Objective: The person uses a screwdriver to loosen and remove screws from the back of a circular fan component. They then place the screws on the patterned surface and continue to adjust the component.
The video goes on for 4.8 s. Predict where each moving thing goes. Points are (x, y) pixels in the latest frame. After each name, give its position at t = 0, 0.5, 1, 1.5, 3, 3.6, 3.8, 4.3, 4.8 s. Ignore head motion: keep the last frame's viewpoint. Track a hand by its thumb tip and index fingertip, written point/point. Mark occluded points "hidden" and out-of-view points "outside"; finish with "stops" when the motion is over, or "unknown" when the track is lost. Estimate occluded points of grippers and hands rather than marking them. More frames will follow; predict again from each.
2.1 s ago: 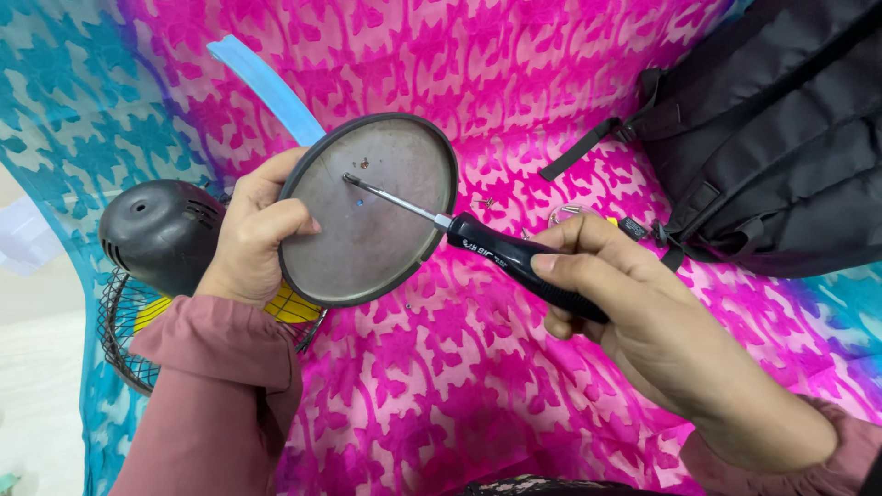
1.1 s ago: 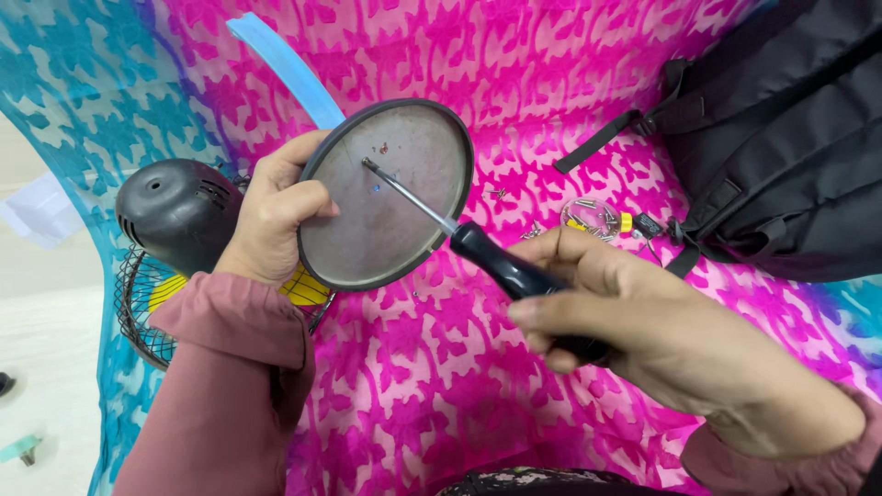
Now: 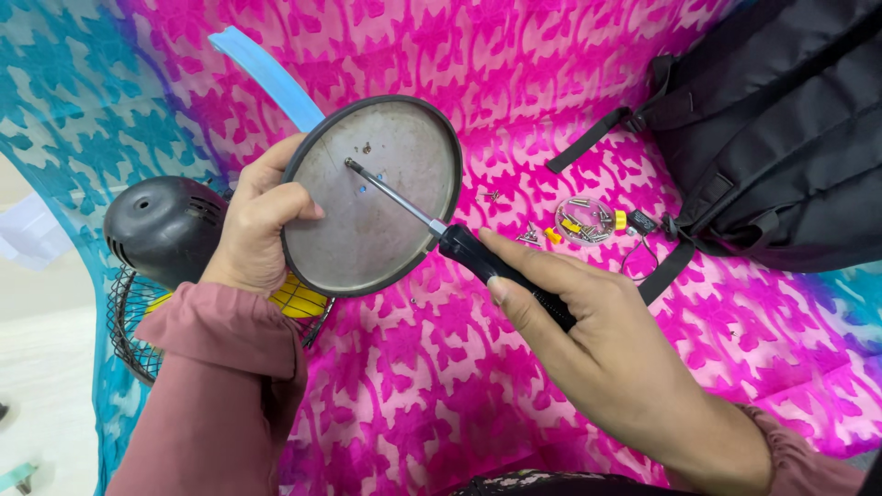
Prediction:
round metal fan base with blue arm: (372, 196) (363, 187) (362, 194) (354, 189) (365, 189) (373, 197) (372, 191) (359, 187) (363, 194)
black-handled screwdriver: (466, 249) (455, 247) (461, 239) (480, 232) (459, 235) (470, 231) (474, 234) (465, 245) (454, 240)
left hand: (307, 204)/(336, 146) (294, 193)/(327, 136) (292, 201)/(324, 137) (284, 196)/(319, 139) (299, 195)/(333, 140) (314, 198)/(349, 149) (309, 195)/(343, 140) (292, 193)/(325, 140) (295, 194)/(332, 147)
right hand: (498, 295)/(481, 242) (498, 296)/(484, 263) (520, 240)/(488, 273) (508, 278)/(495, 257) (485, 270)/(476, 261) (505, 257)/(475, 227) (521, 228)/(479, 227) (485, 287)/(467, 225) (473, 282)/(453, 219)

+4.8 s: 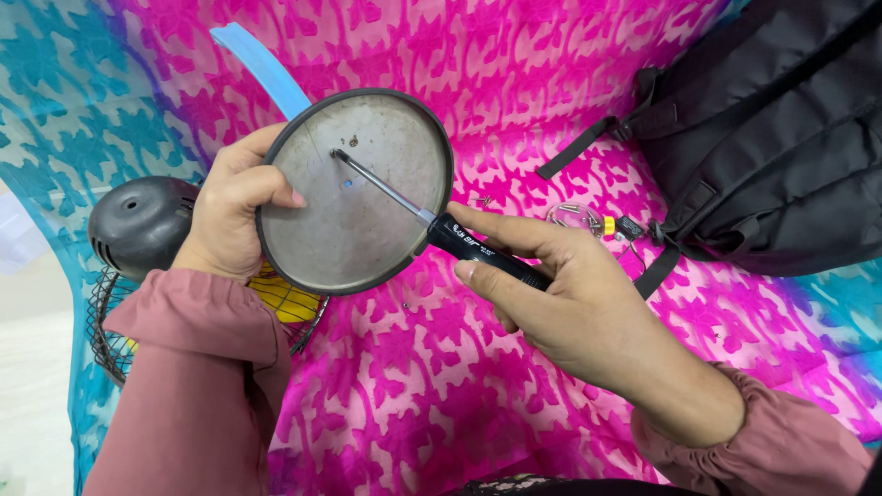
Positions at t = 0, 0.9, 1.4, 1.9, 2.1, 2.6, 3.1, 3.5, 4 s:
black-handled screwdriver: (448, 234) (454, 232) (472, 233) (464, 222) (445, 234) (449, 229) (451, 218) (457, 229) (443, 237)
left hand: (288, 191)/(324, 144) (290, 196)/(328, 152) (295, 196)/(336, 150) (277, 187)/(315, 138) (275, 184)/(313, 131) (272, 184)/(311, 131) (274, 190)/(312, 137) (285, 199)/(321, 140) (277, 195)/(310, 134)
right hand: (468, 276)/(447, 214) (479, 272)/(454, 205) (505, 230)/(473, 250) (508, 272)/(492, 213) (487, 286)/(468, 222) (527, 269)/(496, 267) (527, 234)/(483, 237) (518, 268)/(515, 275) (519, 249)/(467, 239)

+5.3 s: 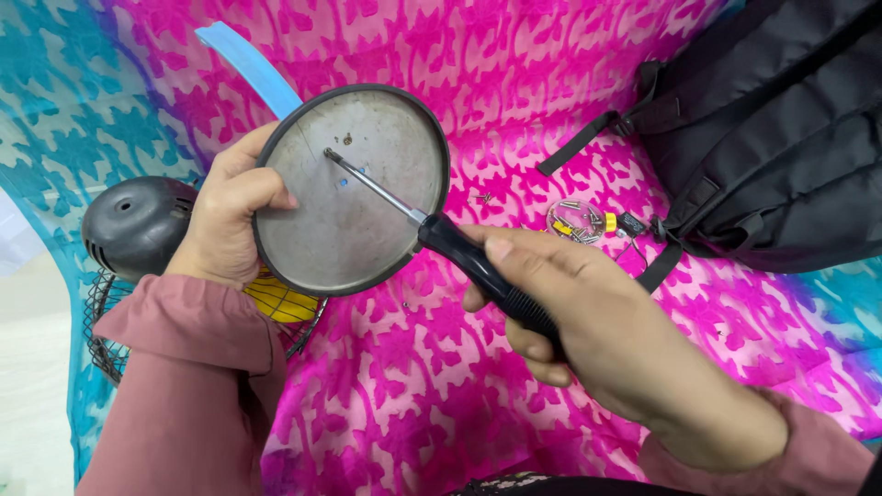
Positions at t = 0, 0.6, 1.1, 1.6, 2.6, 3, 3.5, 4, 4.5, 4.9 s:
black-handled screwdriver: (445, 237) (454, 242) (434, 247) (445, 234) (448, 225) (462, 222) (461, 236) (449, 241) (452, 236) (449, 232)
left hand: (282, 195)/(320, 137) (286, 196)/(324, 142) (268, 192)/(302, 134) (276, 200)/(310, 137) (268, 195)/(302, 127) (292, 198)/(325, 141) (311, 191)/(337, 147) (299, 192)/(333, 146) stops
right hand: (502, 254)/(464, 246) (494, 300)/(479, 250) (496, 281)/(479, 297) (518, 248)/(500, 274) (492, 281)/(480, 241) (504, 276)/(510, 239) (497, 257)/(491, 259) (481, 288)/(463, 249) (497, 288)/(484, 264) (491, 276)/(471, 246)

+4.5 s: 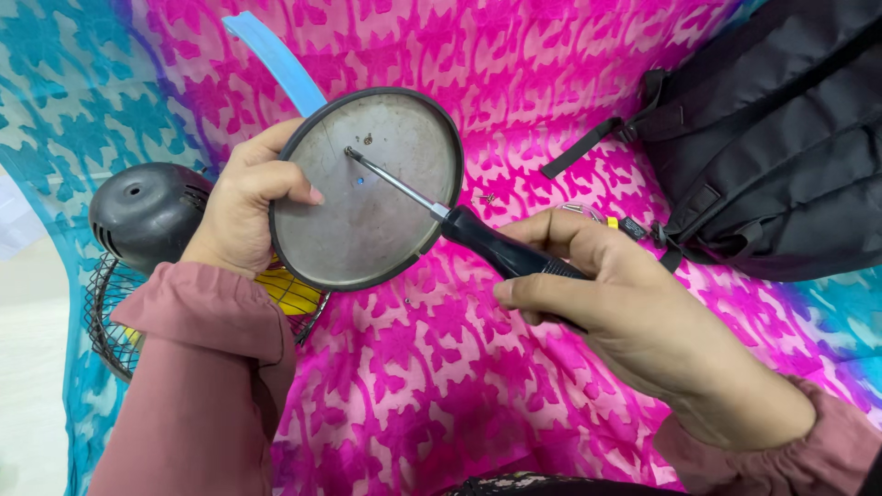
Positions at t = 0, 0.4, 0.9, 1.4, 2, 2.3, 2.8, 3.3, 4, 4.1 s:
left hand: (304, 191)/(337, 140) (308, 187)/(340, 141) (303, 196)/(336, 144) (290, 192)/(328, 137) (294, 190)/(327, 133) (291, 184)/(326, 129) (297, 190)/(330, 136) (285, 186)/(324, 127) (314, 184)/(342, 134) (319, 183)/(342, 136)
right hand: (511, 282)/(496, 258) (504, 270)/(483, 241) (523, 271)/(519, 252) (536, 213)/(500, 254) (518, 249)/(497, 244) (528, 233)/(498, 274) (505, 275)/(487, 222) (539, 211)/(500, 261) (534, 219)/(500, 225) (541, 213)/(504, 232)

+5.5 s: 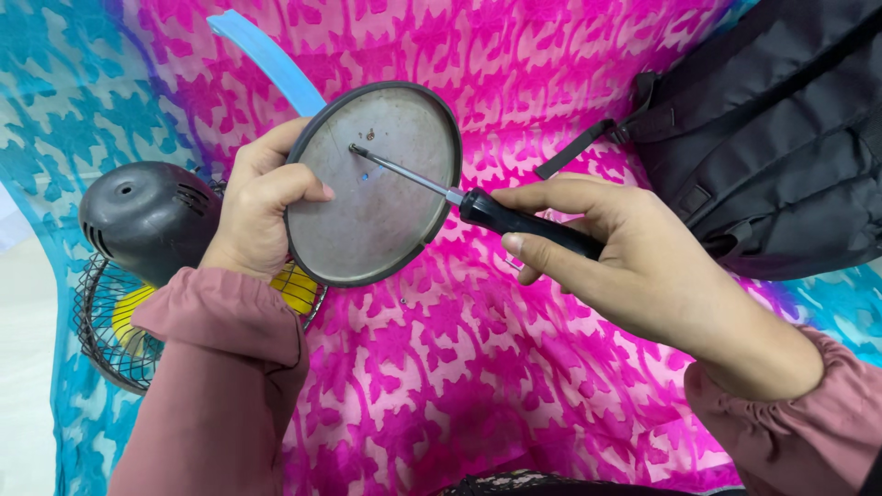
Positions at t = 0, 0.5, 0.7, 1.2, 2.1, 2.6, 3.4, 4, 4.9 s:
round metal fan base with blue arm: (373, 183) (386, 181) (392, 177) (411, 176) (397, 180) (388, 184) (378, 178) stops
black-handled screwdriver: (481, 209) (502, 206) (514, 212) (522, 200) (494, 218) (480, 230) (484, 215) (480, 216) (474, 218)
left hand: (316, 187)/(346, 135) (364, 148)/(372, 131) (377, 149)/(381, 136) (379, 182)/(385, 129) (363, 186)/(372, 132) (337, 194)/(356, 143) (322, 188)/(347, 136) (328, 189)/(353, 136) (334, 178)/(361, 137)
right hand: (509, 243)/(488, 195) (547, 204)/(512, 202) (574, 206)/(543, 219) (557, 246)/(541, 189) (530, 262)/(504, 209) (518, 247)/(498, 270) (504, 257)/(501, 218) (501, 255)/(509, 209) (508, 240)/(483, 237)

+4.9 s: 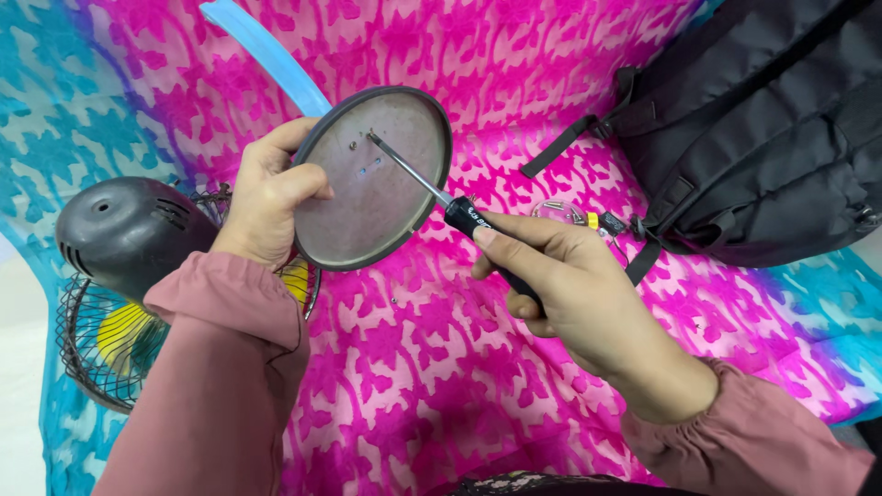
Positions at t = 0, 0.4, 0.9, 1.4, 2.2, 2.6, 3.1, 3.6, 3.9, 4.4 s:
black-handled screwdriver: (462, 215) (476, 228) (457, 221) (459, 213) (455, 221) (460, 223) (467, 217) (461, 215) (452, 227) (454, 222)
left hand: (322, 180)/(348, 138) (325, 159)/(338, 139) (319, 169)/(338, 147) (318, 176)/(339, 152) (305, 179)/(330, 152) (297, 188)/(324, 152) stops
right hand: (495, 236)/(471, 234) (498, 270)/(491, 223) (478, 260)/(473, 211) (488, 256)/(479, 198) (496, 270)/(484, 228) (509, 246)/(491, 245) (525, 206)/(493, 223) (498, 248)/(504, 225) (496, 227)/(486, 261) (487, 251)/(472, 220)

